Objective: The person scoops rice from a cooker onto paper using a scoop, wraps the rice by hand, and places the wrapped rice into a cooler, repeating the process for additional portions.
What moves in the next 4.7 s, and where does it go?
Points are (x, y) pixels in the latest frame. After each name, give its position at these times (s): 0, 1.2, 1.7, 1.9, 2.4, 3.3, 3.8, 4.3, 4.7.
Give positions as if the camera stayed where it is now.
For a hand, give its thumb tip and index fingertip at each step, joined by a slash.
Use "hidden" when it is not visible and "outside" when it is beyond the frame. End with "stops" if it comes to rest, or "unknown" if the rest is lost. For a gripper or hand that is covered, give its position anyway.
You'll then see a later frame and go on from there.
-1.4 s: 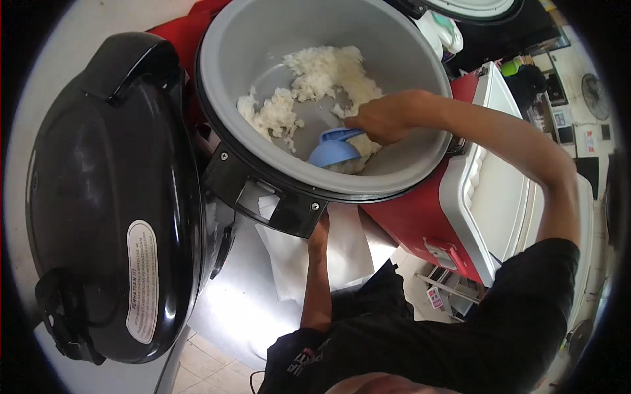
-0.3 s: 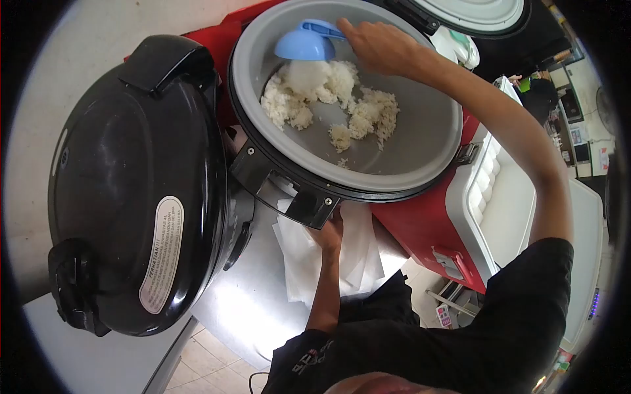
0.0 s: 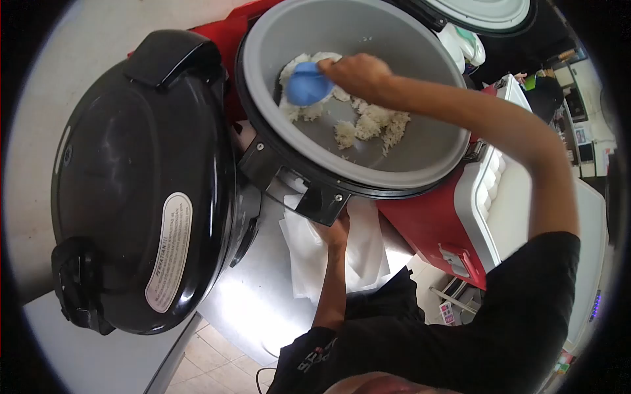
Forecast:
blue plastic rice scoop: (310, 83) (322, 75) (309, 105) (330, 109) (349, 87) (307, 122) (352, 128) (334, 112) (304, 117)
left hand: (348, 198)/(317, 189) (346, 199)/(320, 190) (347, 196)/(312, 190) (346, 197)/(309, 192) (339, 203)/(307, 193) (350, 207)/(333, 195) (340, 201)/(315, 192) (345, 217)/(327, 207) (349, 209)/(332, 198)
right hand: (347, 74)/(339, 63) (332, 97)/(336, 102) (331, 134)/(333, 137) (369, 139)/(375, 142) (377, 101)/(378, 99) (346, 141)/(347, 146) (395, 137)/(399, 144) (367, 127)/(371, 132) (336, 141)/(339, 145)

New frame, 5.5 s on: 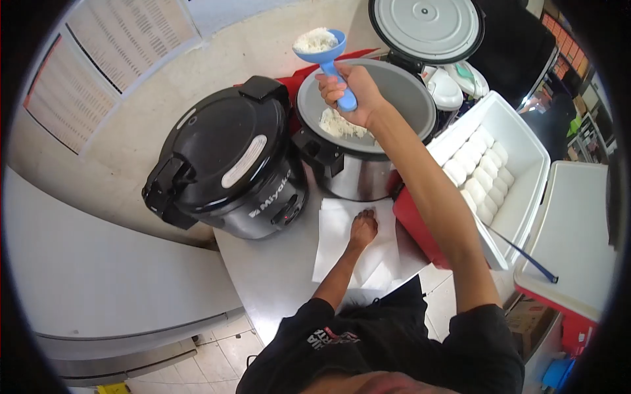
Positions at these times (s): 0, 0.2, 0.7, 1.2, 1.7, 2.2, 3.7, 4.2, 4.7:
blue plastic rice scoop: (324, 54) (350, 116) (375, 247) (353, 246) (390, 158) hidden hidden hidden hidden
rice portion with white wrapping paper: hidden hidden (353, 249) (353, 249) (353, 249) (353, 249) (354, 252) (354, 277) (356, 274)
left hand: (373, 219)/(372, 215) (370, 243)/(371, 234) (365, 290)/(368, 277) (360, 285)/(367, 276) (346, 276)/(346, 273) (345, 271)/(347, 269) (345, 270)/(345, 262) (328, 278)/(332, 276) (330, 269)/(330, 266)
right hand: (334, 65)/(320, 73) (367, 141)/(345, 143) (385, 258)/(381, 251) (373, 255)/(365, 238) (384, 159)/(385, 134) (362, 222)/(355, 210) (386, 267)/(380, 256) (390, 279)/(388, 277) (382, 267)/(389, 270)

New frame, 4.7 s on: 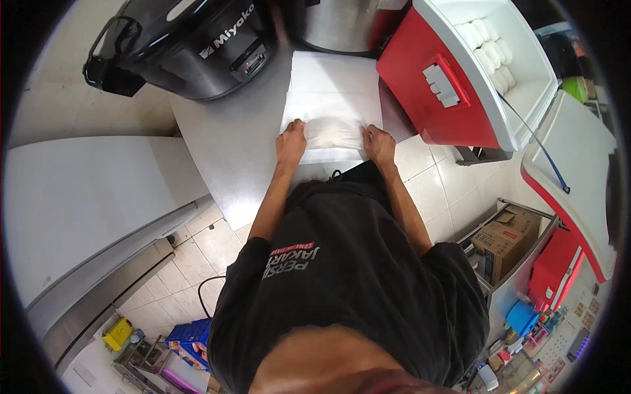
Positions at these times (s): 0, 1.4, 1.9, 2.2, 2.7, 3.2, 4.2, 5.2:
rice portion with white wrapping paper: (331, 133) (330, 135) (330, 135) (329, 130) (328, 134) (329, 132) (348, 129) hidden
left hand: (300, 126)/(300, 124) (302, 142)/(307, 140) (302, 141)/(310, 137) (311, 122)/(313, 113) (309, 132)/(310, 129) (313, 129)/(311, 122) (334, 134)/(337, 128) (340, 130)/(339, 125)
right hand: (362, 127)/(370, 133) (359, 142)/(355, 139) (353, 144)/(350, 135) (346, 128)/(347, 109) (351, 139)/(346, 134) (342, 153)/(346, 132) (336, 138)/(339, 128) (468, 102)/(461, 103)

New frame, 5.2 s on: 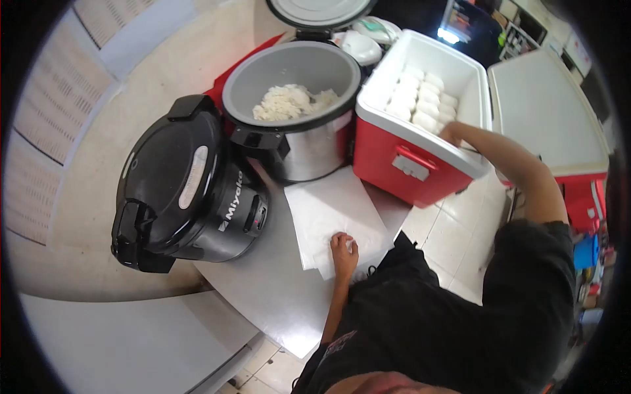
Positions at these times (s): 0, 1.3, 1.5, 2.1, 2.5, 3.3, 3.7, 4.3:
blue plastic rice scoop: hidden (309, 129) (315, 136) (325, 130) (280, 101) (276, 121) (269, 122) (269, 118)
left hand: (353, 241)/(351, 237) (322, 203)/(322, 202) (315, 208)/(316, 205) (324, 195)/(320, 196) (322, 194)/(314, 192) (322, 193)/(300, 184) (322, 195)/(300, 185) (320, 189)/(305, 182)
right hand: (434, 153)/(430, 157) (309, 124)/(302, 119) (292, 143)/(285, 139) (337, 101)/(338, 99) (297, 101)/(302, 99) (298, 110)/(301, 105) (282, 116)/(288, 119) (291, 104)/(296, 107)

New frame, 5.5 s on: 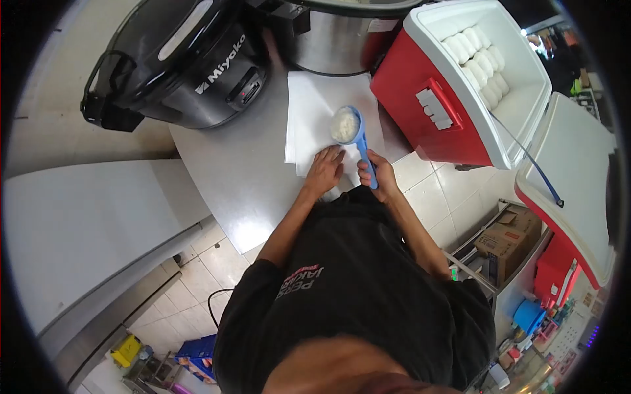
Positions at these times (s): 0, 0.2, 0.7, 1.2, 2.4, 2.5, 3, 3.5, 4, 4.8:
blue plastic rice scoop: (353, 131) (357, 112) (355, 49) outside outside outside outside outside outside hidden
left hand: (341, 163)/(343, 149) (342, 167)/(345, 156) (344, 168)/(344, 163) (329, 172)/(337, 155) (327, 159)/(329, 158) (329, 159)/(329, 157) (320, 167)/(322, 162) (319, 157)/(322, 157) (326, 159)/(323, 153) (339, 153)/(331, 150)
right hand: (369, 146)/(356, 141) (372, 139)/(372, 124) (382, 96)/(392, 73) outside (358, 171)/(355, 157) (362, 167)/(358, 157) (359, 159)/(368, 157) (361, 162)/(362, 157) (362, 157)/(361, 154) (365, 146)/(365, 143)

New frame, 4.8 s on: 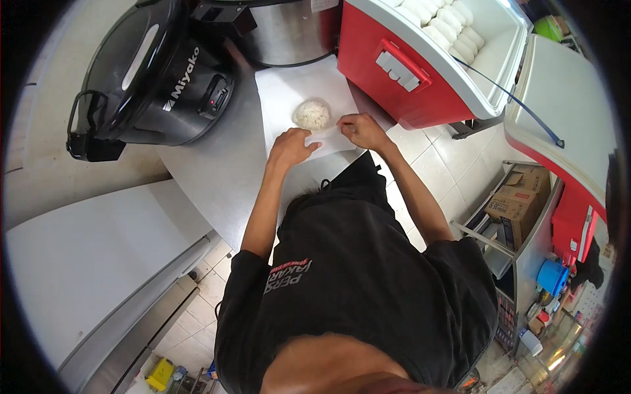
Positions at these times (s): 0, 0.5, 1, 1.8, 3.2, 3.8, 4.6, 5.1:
rice portion with white wrapping paper: (313, 116) (313, 142) (313, 145) (315, 149) (315, 144) (315, 147) (317, 129) (316, 136)
left hand: (316, 139)/(308, 138) (285, 163)/(290, 159) (287, 149)/(282, 145) (297, 137)/(302, 120) (297, 137)/(299, 126) (298, 153)/(297, 141) (309, 142)/(306, 134) (314, 141)/(305, 127)
right hand: (342, 127)/(341, 124) (350, 148)/(344, 144) (336, 131)/(340, 125) (332, 134)/(324, 129) (332, 139)/(331, 125) (335, 161)/(329, 143) (307, 137)/(321, 123) (311, 148)/(311, 134)

